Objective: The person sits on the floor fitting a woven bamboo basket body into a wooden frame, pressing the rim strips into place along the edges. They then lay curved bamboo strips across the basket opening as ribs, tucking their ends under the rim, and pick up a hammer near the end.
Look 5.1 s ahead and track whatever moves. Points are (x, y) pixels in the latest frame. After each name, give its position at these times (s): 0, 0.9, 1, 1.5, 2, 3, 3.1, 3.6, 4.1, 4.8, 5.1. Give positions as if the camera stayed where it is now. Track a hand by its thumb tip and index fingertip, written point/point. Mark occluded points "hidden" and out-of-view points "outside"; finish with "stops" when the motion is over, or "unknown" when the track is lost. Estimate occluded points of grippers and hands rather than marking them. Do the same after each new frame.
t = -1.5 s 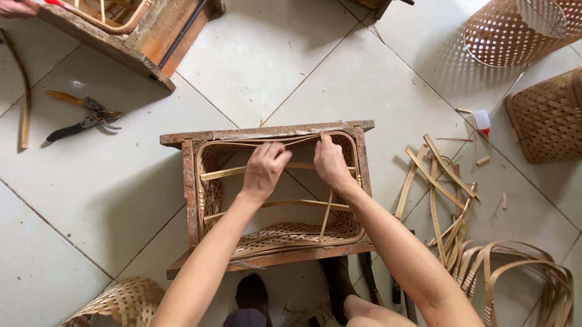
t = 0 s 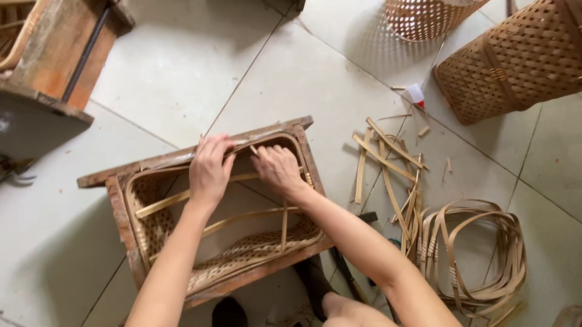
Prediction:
short bamboo strip: (285, 202) (274, 190) stops
short bamboo strip: (383, 159) (349, 137) (300, 169) (264, 200) (264, 202) (264, 202) (264, 201) (257, 195) (259, 208) stops
short bamboo strip: (361, 166) (361, 166) (361, 166) (361, 166) (361, 166) (361, 166) (361, 166) (361, 166) (361, 166) (339, 129) (250, 201)
left hand: (235, 158)/(231, 147) (257, 280)/(248, 263) (257, 280)/(248, 263) (258, 281)/(249, 262) (262, 268)/(245, 252) (227, 149)/(220, 146) (224, 147)/(218, 144) (200, 159)/(195, 152) (194, 168)/(188, 164) (249, 290)/(238, 272) (253, 282)/(242, 268)
right hand: (253, 156)/(263, 157) (340, 98)/(335, 101) (304, 120)/(294, 123) (256, 153)/(252, 157) (255, 156)/(253, 159) (242, 164)/(246, 162) (244, 166)/(249, 163) (216, 154)/(209, 132) (280, 117)/(280, 101) (326, 89)/(318, 87) (234, 146)/(229, 152)

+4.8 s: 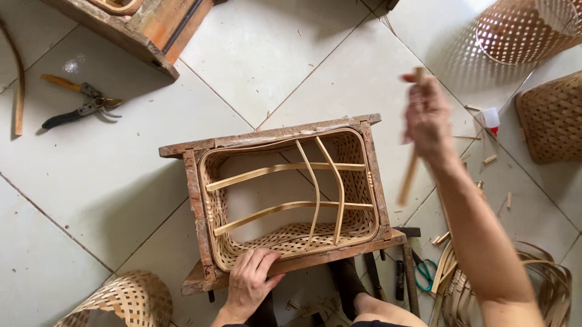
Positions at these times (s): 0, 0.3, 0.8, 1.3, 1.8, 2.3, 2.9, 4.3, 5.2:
short bamboo strip: (416, 141) (305, 193) (301, 198) (301, 200) stops
short bamboo strip: (458, 169) (458, 169) (458, 169) (458, 169) (458, 169) (458, 169) (436, 179) (282, 207) (260, 213)
hammer with wooden handle: (408, 263) (408, 263) (408, 263) (408, 263) (408, 263) (408, 263) (408, 263) (408, 263) (417, 281)
left hand: (282, 276)/(276, 256) (287, 270)/(280, 253) (289, 218)/(279, 206) (275, 142)/(271, 138) (272, 142)/(270, 139) (233, 160)/(233, 153) (242, 153)/(241, 147) (251, 145)/(245, 142) (197, 190)/(191, 176)
right hand: (411, 97)/(402, 93) (304, 135)/(296, 139) (297, 142)/(298, 144) (283, 150)/(290, 144) (276, 154)/(281, 146) (417, 128)/(425, 117) (410, 147)/(416, 147) (253, 157)/(261, 154) (400, 247)/(413, 239)

